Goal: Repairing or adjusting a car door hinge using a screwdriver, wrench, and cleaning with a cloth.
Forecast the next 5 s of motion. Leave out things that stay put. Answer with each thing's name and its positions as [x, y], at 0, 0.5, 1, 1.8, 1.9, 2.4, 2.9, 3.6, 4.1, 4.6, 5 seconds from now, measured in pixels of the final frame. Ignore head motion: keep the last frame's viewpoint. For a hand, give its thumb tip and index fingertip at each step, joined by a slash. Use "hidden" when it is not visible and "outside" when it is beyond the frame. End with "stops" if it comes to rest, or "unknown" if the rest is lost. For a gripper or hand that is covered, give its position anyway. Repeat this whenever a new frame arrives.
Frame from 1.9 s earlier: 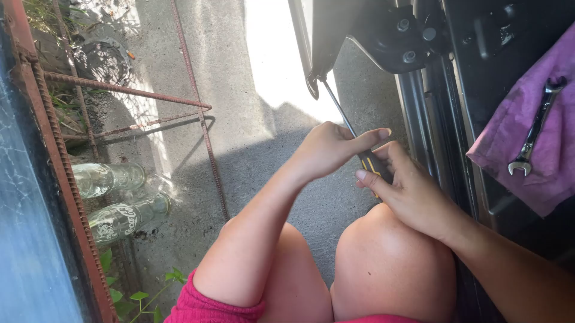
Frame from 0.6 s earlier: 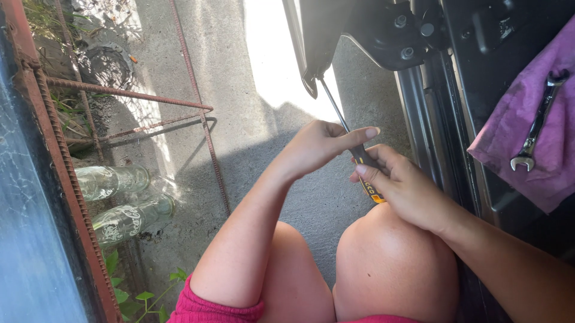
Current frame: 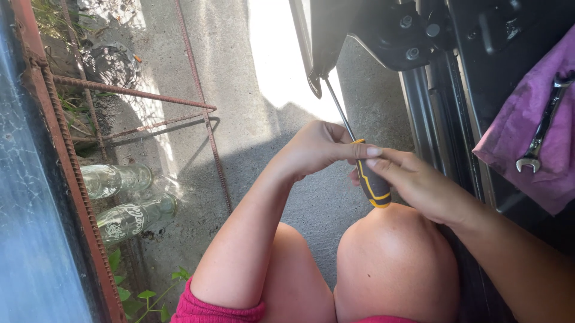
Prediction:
yellow and black screwdriver: [358, 144] [363, 141] [363, 144] [357, 142] [352, 143] [358, 143] [357, 142] [350, 144] [353, 142] [360, 145] [370, 146]
left hand: [376, 153]/[356, 158] [384, 130]/[357, 155] [370, 152]/[371, 145] [377, 133]/[351, 153] [377, 131]/[351, 155] [374, 151]/[367, 144] [371, 144]/[365, 136] [370, 137]/[345, 154] [369, 149]/[360, 144] [385, 138]/[354, 162] [391, 161]/[370, 169]
right hand: [368, 156]/[352, 160] [357, 163]/[358, 159] [371, 159]/[350, 165] [360, 163]/[360, 156] [358, 164]/[350, 162] [361, 167]/[368, 148] [359, 179]/[373, 157] [352, 193]/[367, 156] [360, 174]/[363, 154] [368, 164]/[354, 167] [373, 178]/[385, 159]

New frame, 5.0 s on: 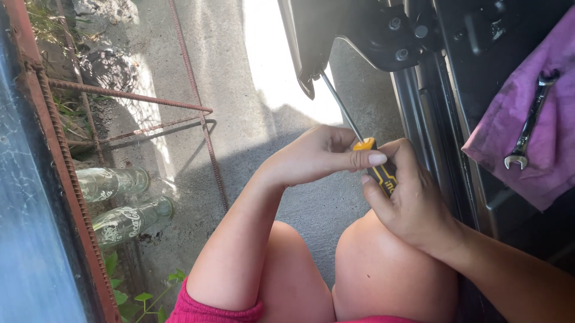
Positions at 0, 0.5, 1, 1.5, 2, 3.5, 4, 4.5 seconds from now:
yellow and black screwdriver: [363, 144] [367, 136] [367, 132] [366, 129] [370, 139] [366, 133] [365, 137] [371, 133]
left hand: [382, 158]/[363, 167] [383, 150]/[369, 156] [383, 145]/[372, 149] [385, 142]/[373, 140] [380, 160]/[397, 136] [366, 146]/[377, 128] [381, 153]/[386, 136] [385, 145]/[378, 137]
right hand: [367, 176]/[378, 157] [369, 168]/[381, 151] [367, 161]/[381, 144] [367, 159]/[378, 142] [391, 156]/[363, 158] [361, 169]/[383, 137] [386, 162]/[357, 171] [371, 164]/[386, 140]

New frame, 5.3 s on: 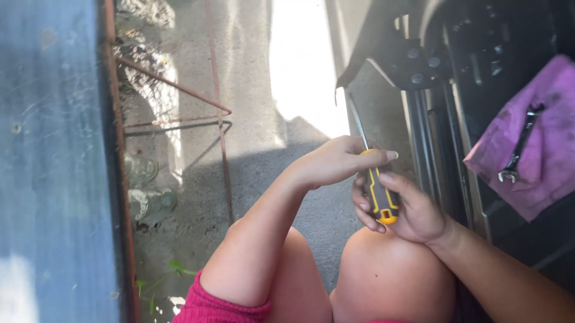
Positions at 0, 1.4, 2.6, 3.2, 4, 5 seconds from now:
yellow and black screwdriver: [369, 155] [329, 159] [158, 320] outside outside hidden
steel open-end wrench: [522, 142] hidden hidden outside hidden hidden
pink-purple cleaning cloth: [527, 142] [491, 125] outside outside outside hidden
left hand: [400, 156]/[383, 165] [326, 178]/[336, 178] [183, 296]/[196, 270] outside unknown
right hand: [382, 173]/[357, 190] [485, 156]/[478, 133] outside outside unknown

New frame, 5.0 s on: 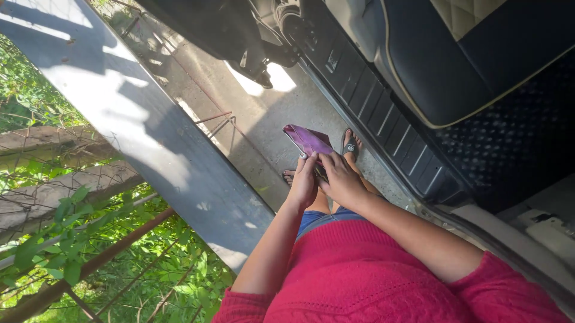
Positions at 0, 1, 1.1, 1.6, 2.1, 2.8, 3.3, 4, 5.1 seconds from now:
yellow and black screwdriver: [310, 161] [437, 107] [446, 100] outside [462, 2] stops
steel open-end wrench: hidden [430, 88] [443, 106] [488, 12] [478, 18] stops
pink-purple cleaning cloth: [308, 142] [416, 99] [418, 93] [392, 84] [371, 98] [428, 122] [406, 137] outside outside
left hand: [315, 155]/[317, 150] [415, 106]/[406, 108] [414, 93]/[407, 99] [379, 86]/[379, 94] [365, 107]/[367, 109] [428, 159]/[427, 137] [276, 96]/[274, 80] outside outside
right hand: [319, 177]/[319, 156] [439, 117]/[436, 105] [447, 111]/[445, 97] [465, 37]/outside [444, 81]/[485, 38] [446, 115]/[430, 120] [420, 123]/[409, 125] [237, 0]/outside outside

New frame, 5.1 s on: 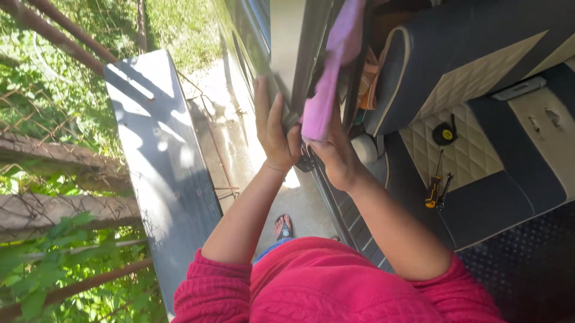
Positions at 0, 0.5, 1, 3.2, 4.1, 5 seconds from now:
pink-purple cleaning cloth: [331, 76] [351, 60] [332, 94] hidden outside [297, 78]
left hand: [297, 129]/[279, 91] [290, 123]/[273, 91] [286, 112]/[274, 87] unknown
right hand: [310, 139]/[325, 90] [270, 116]/[288, 62] [278, 117]/[272, 78] [276, 70]/[259, 52] [278, 102]/[268, 98] [293, 153]/[305, 139]

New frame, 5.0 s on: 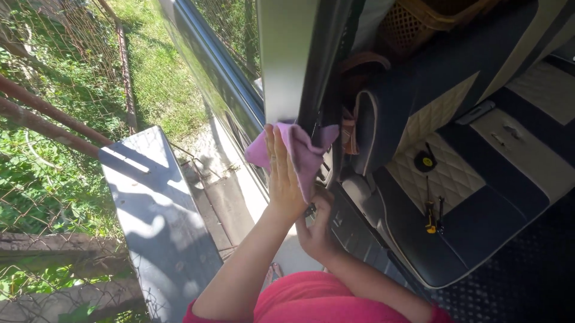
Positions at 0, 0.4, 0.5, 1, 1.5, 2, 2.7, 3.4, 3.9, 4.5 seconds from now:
pink-purple cleaning cloth: [295, 153] [295, 95] [295, 89] [278, 176] [289, 164] [269, 202] [314, 209] [293, 208] [331, 223] [382, 241]
left hand: [308, 165]/[286, 138] [321, 101]/[302, 81] [321, 118]/[316, 114] [311, 163]/[275, 150] [280, 179]/[262, 166] [288, 203]/[288, 199] [299, 232]/[299, 220] [289, 233]/[287, 224] [327, 251]/[326, 242] [378, 261]/[379, 251]
right hand: [297, 210]/[307, 197] [287, 222]/[287, 196] [286, 223]/[284, 200] [282, 235]/[286, 200] [291, 227]/[285, 209] [291, 238]/[294, 200] [323, 205]/[327, 194] [287, 212]/[299, 200] [337, 237]/[341, 225] [424, 224]/[448, 216]

